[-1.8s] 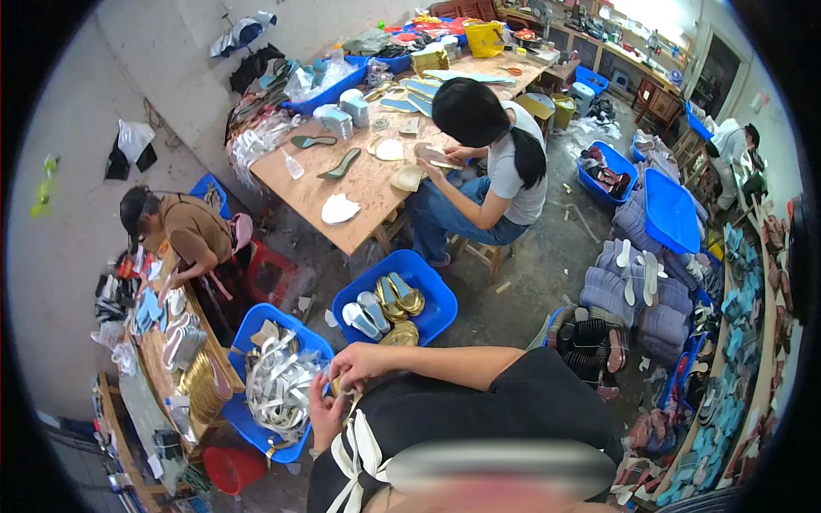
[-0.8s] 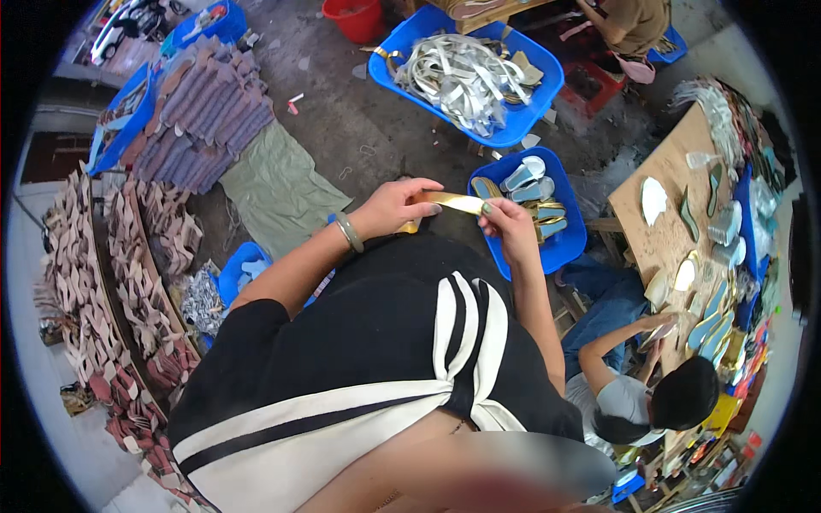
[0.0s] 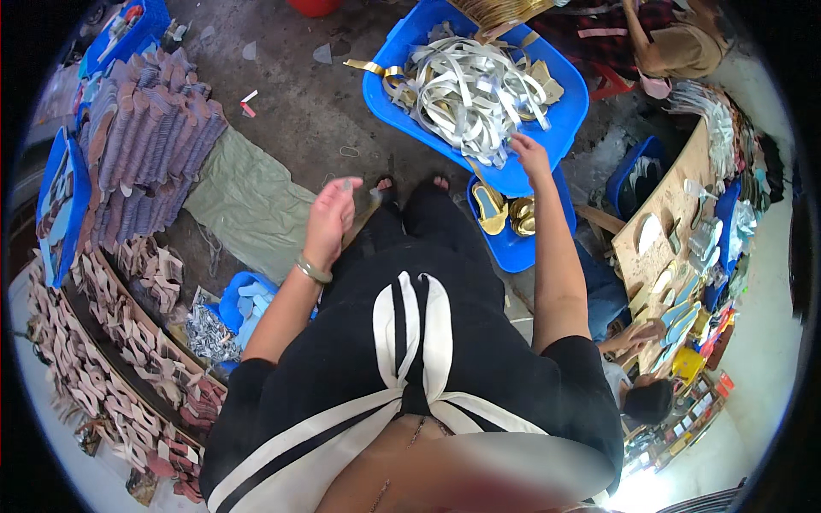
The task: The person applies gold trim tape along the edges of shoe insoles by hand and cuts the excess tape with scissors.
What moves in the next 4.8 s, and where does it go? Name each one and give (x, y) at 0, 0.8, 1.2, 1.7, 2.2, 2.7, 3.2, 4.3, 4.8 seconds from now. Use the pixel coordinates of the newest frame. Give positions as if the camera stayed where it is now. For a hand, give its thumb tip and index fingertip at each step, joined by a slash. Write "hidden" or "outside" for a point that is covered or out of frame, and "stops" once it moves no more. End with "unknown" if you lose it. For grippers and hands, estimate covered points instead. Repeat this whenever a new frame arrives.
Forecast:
long gold trim strip with tan back: hidden (533, 75) (468, 157) (413, 138) (492, 173) (543, 272) (579, 353) (585, 384) (573, 386)
gold trim strip with tan back: hidden hidden hidden (311, 151) (335, 135) (390, 181) (533, 247) (573, 384) hidden
left hand: (347, 186)/(360, 183) (387, 190)/(395, 190) (459, 146)/(471, 157) (277, 107)/(285, 100) (320, 88)/(341, 82) (368, 120)/(390, 116) (565, 201)/(579, 210) (614, 384)/(606, 387) (588, 387)/(583, 386)
right hand: (509, 143)/(511, 137) (538, 76)/(536, 69) (471, 214)/(460, 208) (532, 187)/(531, 174) (600, 257)/(611, 240) (607, 337)/(622, 350) (579, 417)/(585, 424) (579, 386)/(582, 376) (576, 390)/(577, 389)

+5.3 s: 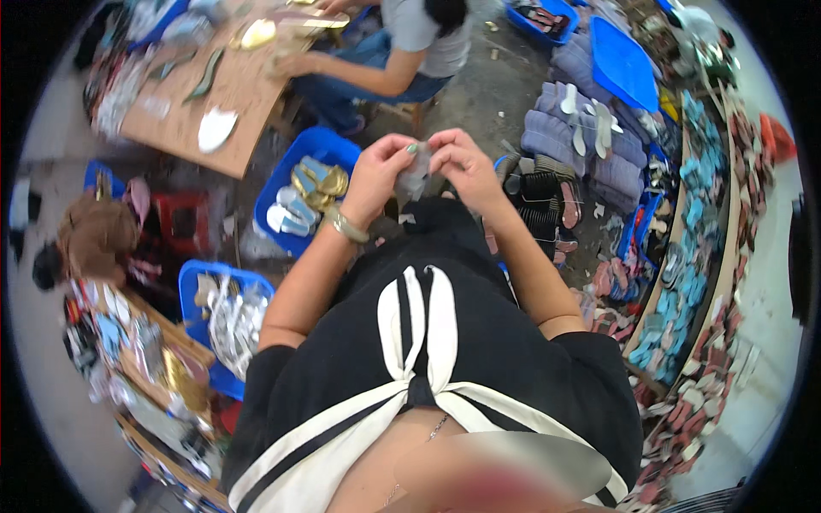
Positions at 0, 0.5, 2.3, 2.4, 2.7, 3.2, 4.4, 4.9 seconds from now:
long gold trim strip with tan back: (416, 169) (504, 126) outside outside outside outside outside outside
clear plastic backing film: hidden hidden (721, 110) (687, 64) outside hidden hidden hidden
left hand: (412, 150)/(419, 150) (548, 88)/(550, 90) outside outside outside outside outside outside
right hand: (441, 167)/(437, 170) (551, 93)/(541, 96) (692, 87)/(693, 91) (662, 56)/(662, 59) (548, 6)/(548, 9) outside outside outside

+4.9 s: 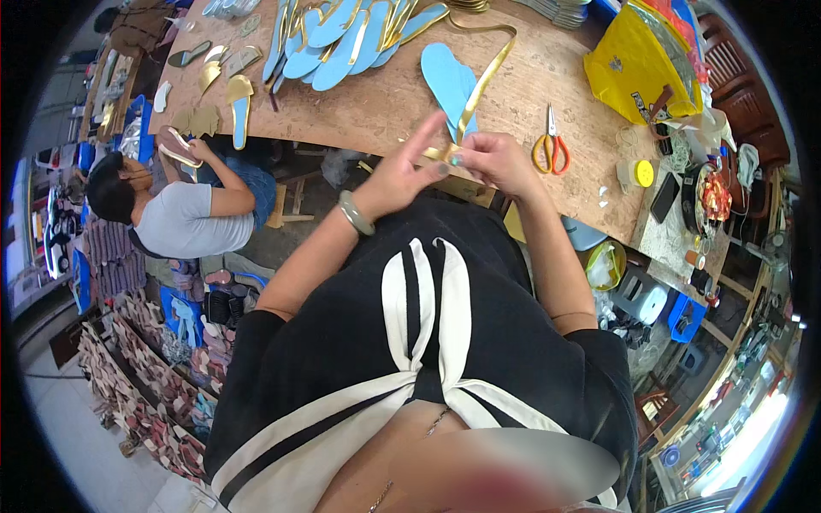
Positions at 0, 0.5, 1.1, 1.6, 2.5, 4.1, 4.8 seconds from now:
gold trim strip with tan back: (439, 154) (444, 193) (328, 172) (424, 184) (441, 228) (430, 206) (380, 187)
orange-handled scissors: (550, 142) (550, 142) (550, 142) (550, 142) (550, 142) (481, 233) (536, 141)
left hand: (435, 156)/(427, 109) (410, 153)/(431, 148) (265, 67)/(283, 56) (380, 199)/(396, 199) (410, 200)/(414, 202) (426, 218)/(434, 222) (382, 202)/(386, 177)
right hand: (460, 156)/(465, 166) (437, 170)/(428, 170) (585, 322)/(588, 329) (491, 158)/(447, 140) (489, 132)/(485, 125) (472, 263)/(472, 223) (518, 150)/(530, 143)

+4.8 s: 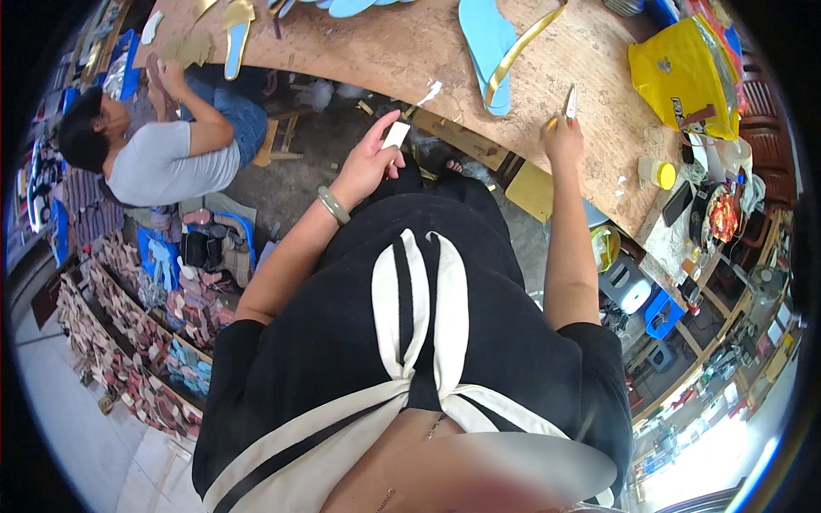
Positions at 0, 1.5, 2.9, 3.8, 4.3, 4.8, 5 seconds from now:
gold trim strip with tan back: (396, 135) hidden hidden (490, 134) (481, 151) (470, 148) (475, 172)
light blue insole: (488, 45) (470, 70) (417, 93) (408, 120) (394, 134) (389, 139) (390, 153)
small stack of light blue insoles: (493, 59) (485, 56) (522, 36) stops
left hand: (397, 152)/(404, 124) (458, 125)/(449, 95) (405, 136)/(409, 64) (380, 110)/(404, 69) (372, 136)/(395, 96) (372, 143)/(392, 98) (378, 165)/(385, 107)
right hand: (546, 120)/(559, 116) (472, 83)/(479, 60) (435, 143)/(433, 121) (499, 88)/(489, 71) (491, 115)/(478, 98) (475, 125)/(462, 100) (480, 137)/(467, 120)

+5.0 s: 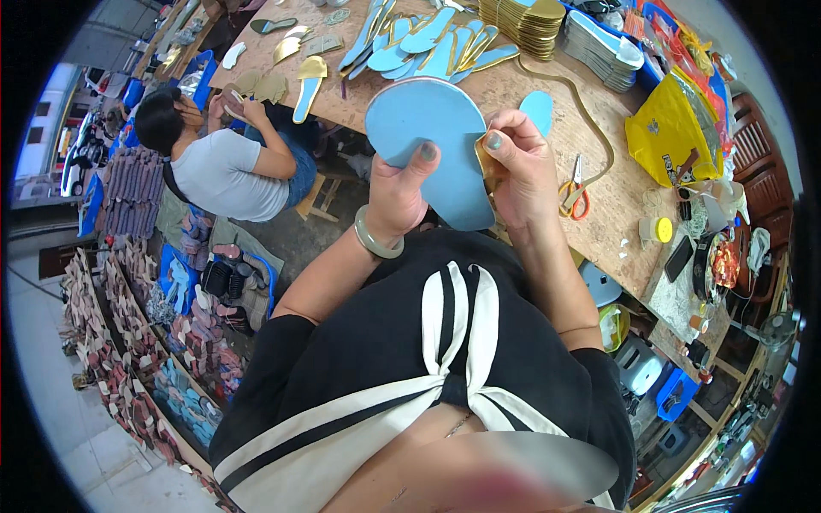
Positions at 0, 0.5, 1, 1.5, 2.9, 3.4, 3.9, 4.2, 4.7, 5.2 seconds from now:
gold trim strip with tan back: (486, 159) (472, 145) (438, 110) (452, 102) (368, 57) (354, 49) (394, 58) (388, 58) (427, 39) (475, 21)
light blue insole: (435, 147) (431, 138) (400, 123) (414, 109) (330, 42) (302, 37) (341, 42) (331, 36) (395, 59) (388, 90)
left hand: (429, 144)/(436, 117) (432, 141)/(449, 113) (390, 108)/(425, 76) (397, 85)/(439, 73) (352, 46)/(364, 35) (327, 41)/(344, 30) (373, 39)/(379, 34) (362, 39)/(374, 33) (409, 50)/(413, 28) (448, 60)/(453, 54)
right hand: (489, 135)/(481, 127) (462, 122)/(454, 120) (466, 130)/(461, 119) (477, 121)/(466, 129) (388, 72)/(393, 51) (384, 70)/(382, 60) (426, 73)/(422, 66) (417, 83)/(418, 80) (411, 45)/(419, 41) outside

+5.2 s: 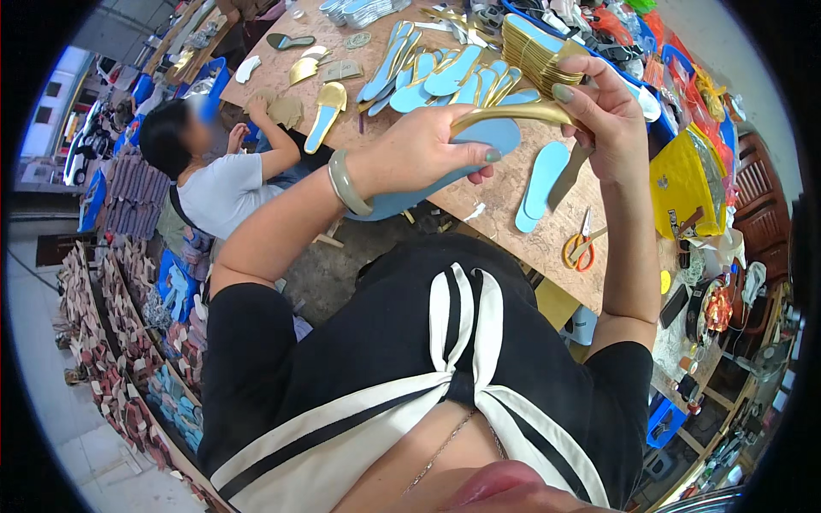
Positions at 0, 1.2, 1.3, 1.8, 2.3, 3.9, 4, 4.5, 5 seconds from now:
gold trim strip with tan back: (529, 113) (433, 56) (409, 46) (397, 62) (366, 54) (385, 121) (368, 142) (373, 160) (363, 167)
light blue insole: (430, 176) (466, 144) (455, 139) (449, 141) (435, 136) (433, 188) (415, 203) (416, 222) (420, 225)
left hand: (497, 156)/(498, 140) (479, 97)/(476, 83) (455, 81)/(456, 71) (478, 132)/(484, 112) (445, 107)/(459, 98) (448, 195)/(457, 186) (433, 208)/(437, 195) (432, 220)/(434, 207) (433, 220)/(445, 213)
right hand: (563, 89)/(558, 65) (488, 119)/(485, 110) (496, 128)/(492, 117) (483, 134)/(480, 127) (503, 144)/(498, 137) (583, 215)/(583, 208) (581, 238)/(588, 231) (588, 245)/(592, 236) (572, 252)/(586, 242)

